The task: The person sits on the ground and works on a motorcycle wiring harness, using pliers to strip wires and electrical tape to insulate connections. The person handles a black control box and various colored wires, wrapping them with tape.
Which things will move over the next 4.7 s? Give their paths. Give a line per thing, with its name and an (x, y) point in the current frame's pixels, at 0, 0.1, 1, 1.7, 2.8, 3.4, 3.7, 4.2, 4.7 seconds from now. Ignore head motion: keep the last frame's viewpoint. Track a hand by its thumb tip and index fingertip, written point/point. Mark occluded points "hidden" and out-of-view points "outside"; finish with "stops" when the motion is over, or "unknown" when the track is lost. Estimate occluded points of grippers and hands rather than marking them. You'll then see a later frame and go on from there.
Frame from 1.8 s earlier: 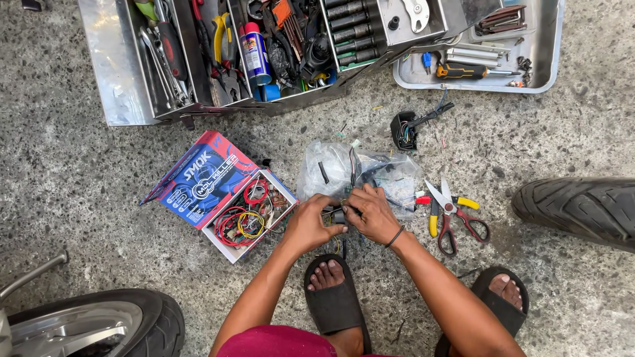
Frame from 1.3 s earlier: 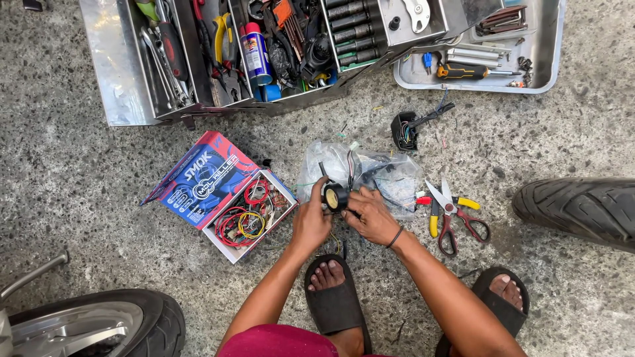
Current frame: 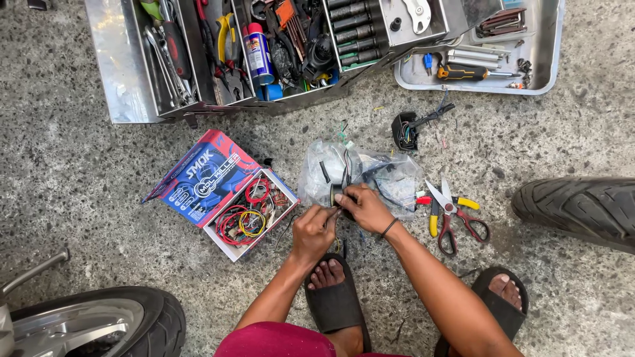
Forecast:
black electrical tape roll: (337, 195) (338, 191) (337, 206) (337, 193) (336, 210) (338, 210) (337, 200) (334, 203) (333, 221)
left hand: (335, 214)/(335, 216) (337, 212)/(335, 213) (332, 212)/(334, 207) (340, 211)/(332, 205) (342, 217)/(340, 212) (343, 219)/(344, 211) (327, 214)/(328, 191) (337, 220)/(337, 191) (347, 233)/(348, 210)
right hand: (337, 195)/(343, 204) (339, 194)/(342, 202) (349, 208)/(350, 206) (344, 204)/(342, 197) (350, 211)/(355, 212) stops

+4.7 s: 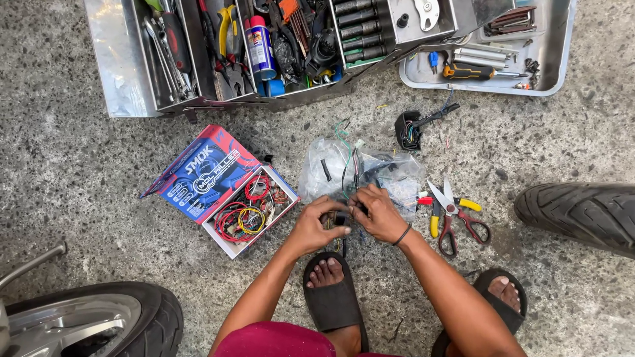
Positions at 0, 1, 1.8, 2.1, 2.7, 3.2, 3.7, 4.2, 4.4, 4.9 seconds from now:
black electrical tape roll: (334, 220) (343, 215) (352, 212) (343, 219) (385, 212) (410, 185) stops
wiring harness with black control box: (354, 207) (348, 204) (354, 209) (346, 207) (348, 202) (354, 202) (367, 210) (389, 206) (383, 209) (377, 211)
left hand: (349, 233)/(350, 209) (339, 214)/(337, 209) (339, 202)/(335, 203) (344, 206)/(339, 203) (331, 190)/(329, 198) (331, 180)/(325, 195) (334, 202)/(353, 186) (321, 201)/(314, 206) (318, 199)/(311, 207) (332, 210)/(346, 171)
right hand: (354, 211)/(354, 209) (350, 207)/(351, 204) (338, 217)/(339, 216) (345, 205)/(333, 215) (398, 210)/(384, 222) (359, 195)/(363, 190) (362, 203)/(373, 205) (385, 203)/(396, 214) (383, 202)/(390, 217) (375, 200)/(379, 209)

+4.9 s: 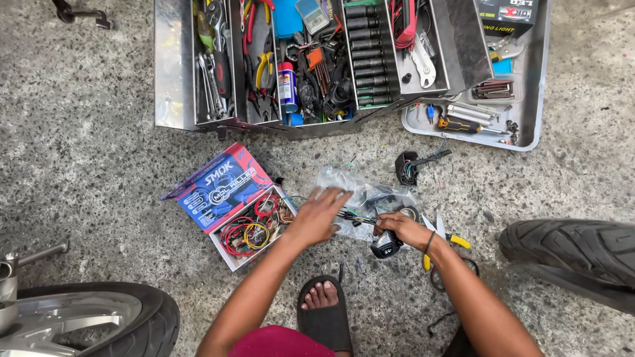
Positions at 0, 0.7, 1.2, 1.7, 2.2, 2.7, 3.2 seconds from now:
black electrical tape roll: (409, 214) (409, 214) (409, 214) (409, 214) (388, 194) (360, 211) (349, 201)
wiring harness with black control box: (377, 231) (387, 234) (380, 232) (373, 250) (381, 244) (367, 249) (367, 249)
left hand: (336, 229)/(352, 195) (336, 219)/(342, 216) (327, 208)/(335, 203) (393, 213)/(391, 217) (382, 201)/(384, 197) (341, 224)/(353, 207) (347, 213)/(343, 201)
right hand: (376, 224)/(379, 232) (390, 227)/(392, 236) (381, 228)/(382, 237) (371, 245)/(372, 252) (380, 237)/(378, 244) (370, 225)/(371, 201) (349, 220)/(347, 211)

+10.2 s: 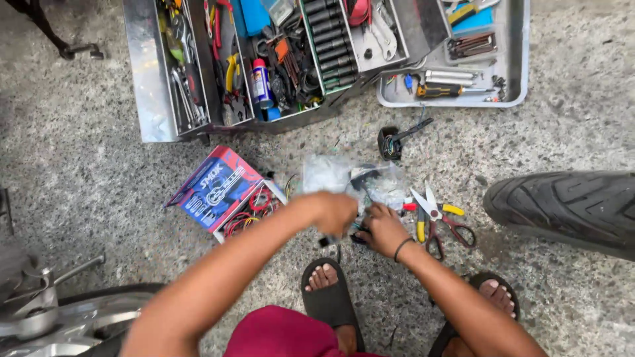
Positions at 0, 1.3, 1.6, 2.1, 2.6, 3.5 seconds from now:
black electrical tape roll: (342, 220) (332, 211) (334, 213) (333, 213) (326, 195) (330, 195)
wiring harness with black control box: (362, 230) (339, 210) (338, 208) (341, 215) (343, 217) (340, 225)
left hand: (337, 231)/(340, 228) (327, 203)/(330, 203) (329, 204)/(326, 195) (331, 207)/(335, 202) (333, 216)/(336, 203) (333, 196)/(336, 190)
right hand: (357, 235)/(365, 223) (335, 195)/(342, 206) (337, 203)/(347, 209) (339, 207)/(347, 212) (335, 205)/(344, 215) (339, 219)/(343, 226)

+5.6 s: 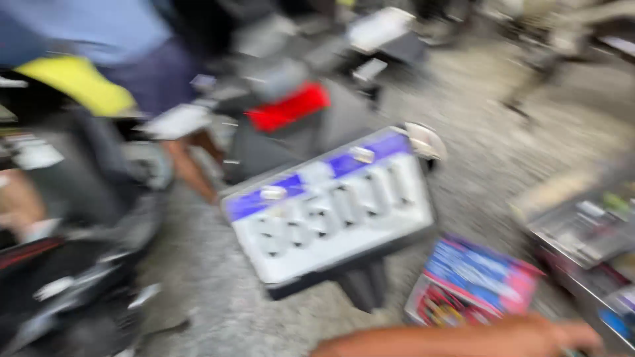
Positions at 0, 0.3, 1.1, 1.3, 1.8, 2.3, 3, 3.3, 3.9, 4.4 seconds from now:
black electrical tape roll: hidden (582, 308) outside outside outside outside outside outside outside outside
left hand: (566, 354)/(578, 315) (563, 336)/(588, 272) outside outside outside outside outside outside outside outside

